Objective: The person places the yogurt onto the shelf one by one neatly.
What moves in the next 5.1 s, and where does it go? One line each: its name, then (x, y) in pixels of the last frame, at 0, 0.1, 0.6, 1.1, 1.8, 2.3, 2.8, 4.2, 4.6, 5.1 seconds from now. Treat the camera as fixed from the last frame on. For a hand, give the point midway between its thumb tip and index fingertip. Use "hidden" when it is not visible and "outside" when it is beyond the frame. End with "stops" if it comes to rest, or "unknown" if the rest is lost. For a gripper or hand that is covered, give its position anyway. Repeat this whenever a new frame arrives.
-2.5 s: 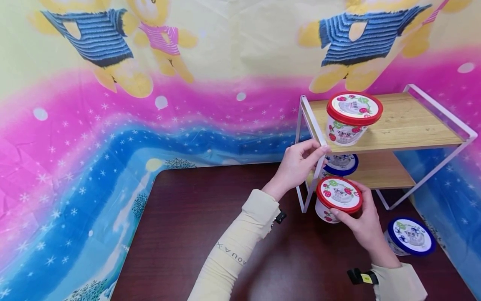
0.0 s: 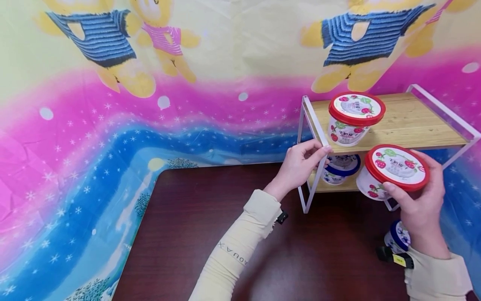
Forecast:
red-lidded strawberry yogurt cup: (392, 172) (395, 170) (413, 158) (424, 144) (439, 123) (439, 117) (436, 114) (430, 114) stops
right hand: (405, 165) (407, 163) (426, 152) unknown

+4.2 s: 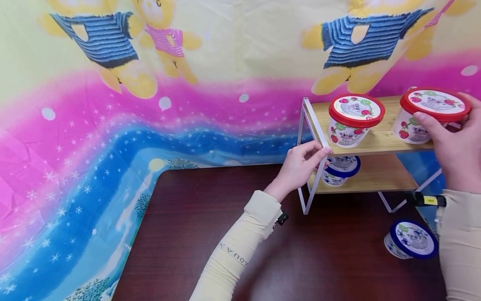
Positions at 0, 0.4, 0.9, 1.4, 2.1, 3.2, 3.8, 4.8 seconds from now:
right hand: (448, 103) (448, 103) (461, 101) (467, 104) (468, 113) (465, 127) (467, 138) (472, 159)

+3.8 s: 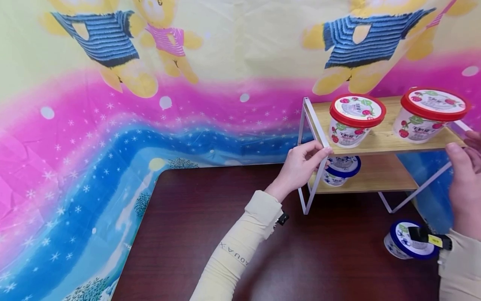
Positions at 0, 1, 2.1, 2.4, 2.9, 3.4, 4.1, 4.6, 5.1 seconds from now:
right hand: (468, 138) (472, 159) (453, 191) (444, 199) (435, 210) (427, 222) (421, 236) stops

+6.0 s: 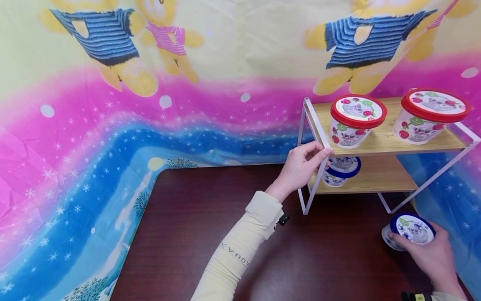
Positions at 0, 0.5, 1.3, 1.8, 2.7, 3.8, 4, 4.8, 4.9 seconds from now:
blue-lidded blueberry yogurt cup: (409, 232) (410, 225) (411, 215) (414, 210) (416, 196) (415, 180) (412, 177) (400, 170) (398, 169)
right hand: (420, 230) (421, 222) (425, 213) (428, 207) (429, 194) (429, 177) (427, 174) (411, 162) (409, 161)

